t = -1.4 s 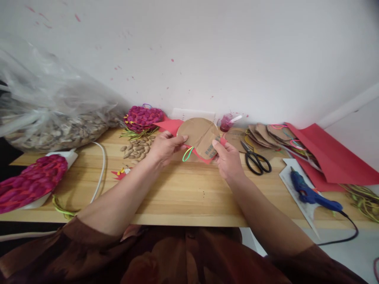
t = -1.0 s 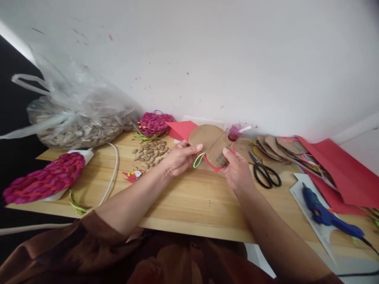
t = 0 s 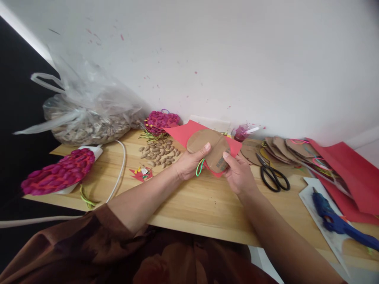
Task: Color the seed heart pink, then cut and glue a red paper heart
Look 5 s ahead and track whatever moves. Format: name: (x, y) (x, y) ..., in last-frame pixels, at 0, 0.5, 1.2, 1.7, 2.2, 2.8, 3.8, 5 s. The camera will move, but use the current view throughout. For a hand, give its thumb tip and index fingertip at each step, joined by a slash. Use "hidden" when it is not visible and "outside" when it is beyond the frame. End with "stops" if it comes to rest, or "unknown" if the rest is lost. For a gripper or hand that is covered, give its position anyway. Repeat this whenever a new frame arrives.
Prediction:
cardboard heart with green loop and tassel: (210, 148) (215, 144) (221, 141) (220, 142) (220, 142) (210, 148) (209, 144) (213, 148)
red paper sheet with curved cut edge: (191, 132) (195, 129) (200, 125) (201, 125) (202, 126) (189, 137) (194, 132) (193, 135)
left hand: (214, 145)/(213, 141) (212, 145)/(209, 144) (211, 142)/(202, 143) (210, 142)/(201, 145) (207, 142)/(202, 143) (210, 141)/(209, 138) (204, 138)/(207, 136) (206, 140)/(209, 138)
right hand: (223, 153)/(221, 151) (228, 150)/(226, 147) (233, 148)/(231, 144) (234, 148)/(232, 145) (233, 149)/(231, 146) (224, 152)/(221, 152) (241, 146)/(247, 133) (231, 151)/(234, 157)

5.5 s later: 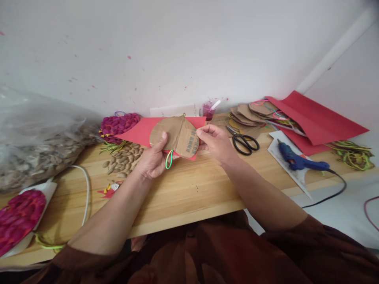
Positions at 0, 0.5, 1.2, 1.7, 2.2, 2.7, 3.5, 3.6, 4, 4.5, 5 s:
cardboard heart with green loop and tassel: (175, 136) (173, 135) (175, 137) (183, 143) (183, 144) (178, 141) (168, 134) stops
red paper sheet with curved cut edge: (149, 129) (148, 127) (148, 127) (158, 126) (161, 124) (158, 124) (152, 114) (151, 114) (150, 116) stops
left hand: (168, 133)/(171, 127) (164, 134)/(169, 128) (168, 135)/(171, 129) (178, 141)/(181, 135) (178, 140)/(181, 134) (173, 138)/(176, 131) (163, 131)/(163, 122) (164, 131)/(163, 122) (165, 132)/(167, 125) (163, 131)/(165, 124) (159, 132)/(166, 125)
right hand: (195, 129)/(200, 133) (201, 122)/(204, 121) (207, 121)/(203, 126) (209, 119)/(194, 117) (211, 117)/(199, 116) (216, 113)/(201, 113) (191, 133)/(193, 141) (189, 135)/(193, 142) (186, 142)/(194, 143) (187, 138)/(192, 145) (188, 143)/(191, 144)

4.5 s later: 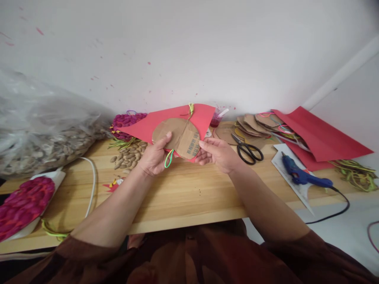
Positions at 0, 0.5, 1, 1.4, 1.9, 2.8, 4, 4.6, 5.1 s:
cardboard heart with green loop and tassel: (177, 137) (176, 136) (175, 135) (179, 138) (179, 137) (178, 139) (183, 144) (188, 151) (187, 148)
red paper sheet with curved cut edge: (161, 118) (161, 117) (159, 116) (160, 119) (159, 119) (160, 122) (161, 125) (174, 126) (173, 125)
left hand: (172, 133)/(175, 127) (169, 134)/(175, 128) (170, 134)/(176, 128) (176, 133)/(178, 129) (180, 142)/(182, 128) (176, 133)/(185, 130) (186, 142)/(181, 135) (191, 149)/(191, 139) (191, 148)/(191, 139)
right hand: (196, 142)/(199, 149) (197, 147)/(199, 148) (199, 146)/(200, 148) (192, 147)/(194, 150) (192, 147)/(196, 150) (190, 150)/(195, 152) (208, 130)/(212, 137) (211, 126)/(214, 146) (224, 129)/(222, 127)

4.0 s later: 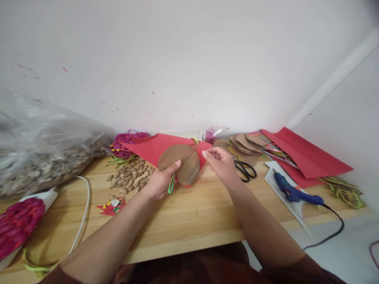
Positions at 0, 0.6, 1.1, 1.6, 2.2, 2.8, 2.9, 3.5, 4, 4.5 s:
cardboard heart with green loop and tassel: (181, 163) (185, 169) (184, 167) (177, 157) (180, 163) (179, 157) (178, 157) (178, 157) (175, 159) (166, 154)
red paper sheet with curved cut edge: (160, 145) (173, 146) (171, 146) (158, 143) (163, 146) (160, 146) (159, 146) (159, 147) (158, 143) (145, 136)
left hand: (183, 161)/(178, 154) (188, 168)/(188, 157) (188, 167)/(188, 157) (180, 158)/(179, 157) (186, 163)/(182, 154) (181, 159)/(179, 154) (182, 159)/(179, 156) (183, 165)/(181, 163) (181, 163)/(175, 152) (171, 155)/(164, 141)
right hand: (203, 150)/(207, 156) (206, 146)/(210, 164) (217, 150)/(215, 148) (185, 205)/(173, 194) (190, 166)/(188, 167) (179, 184)/(171, 174) (179, 185)/(170, 175) (177, 187)/(171, 179) (195, 166)/(191, 165) (244, 172)/(244, 171)

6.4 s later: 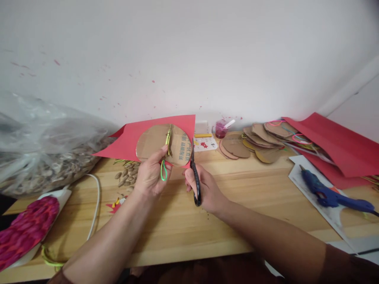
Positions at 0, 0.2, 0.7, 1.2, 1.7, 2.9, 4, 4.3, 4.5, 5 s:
black scissors: (195, 174) (195, 173) (195, 173) (195, 172) (195, 173) (199, 165) stops
left hand: (166, 146)/(163, 138) (168, 146)/(162, 137) (168, 147)/(162, 138) (166, 146)/(160, 136) (165, 145)/(157, 137) (172, 147)/(164, 138) (173, 146)/(162, 135) (175, 147)/(163, 136) (174, 146)/(162, 135) (171, 146)/(160, 133)
right hand: (185, 171)/(188, 181) (185, 170)/(188, 180) (185, 170)/(190, 180) (184, 171)/(196, 181) (183, 171)/(197, 179) (190, 161)/(194, 175) (190, 162)/(199, 176) stops

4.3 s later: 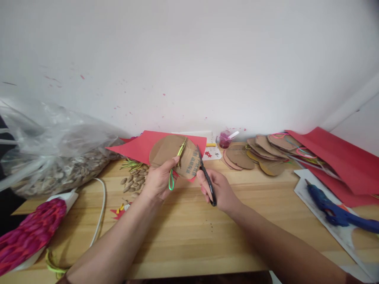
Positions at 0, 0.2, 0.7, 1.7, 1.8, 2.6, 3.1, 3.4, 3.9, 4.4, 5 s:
red paper sheet with curved cut edge: (150, 141) (150, 141) (149, 138) (154, 140) (154, 140) (154, 140) (156, 140) (156, 141) (154, 139) (154, 139) (160, 138)
left hand: (182, 156)/(171, 145) (182, 155)/(170, 144) (179, 155)/(168, 141) (183, 158)/(175, 143) (183, 158)/(175, 143) (183, 158)/(174, 144) (184, 158)/(176, 146) (185, 158)/(175, 144) (182, 158)/(175, 144) (182, 159)/(175, 143) (185, 162)/(179, 146)

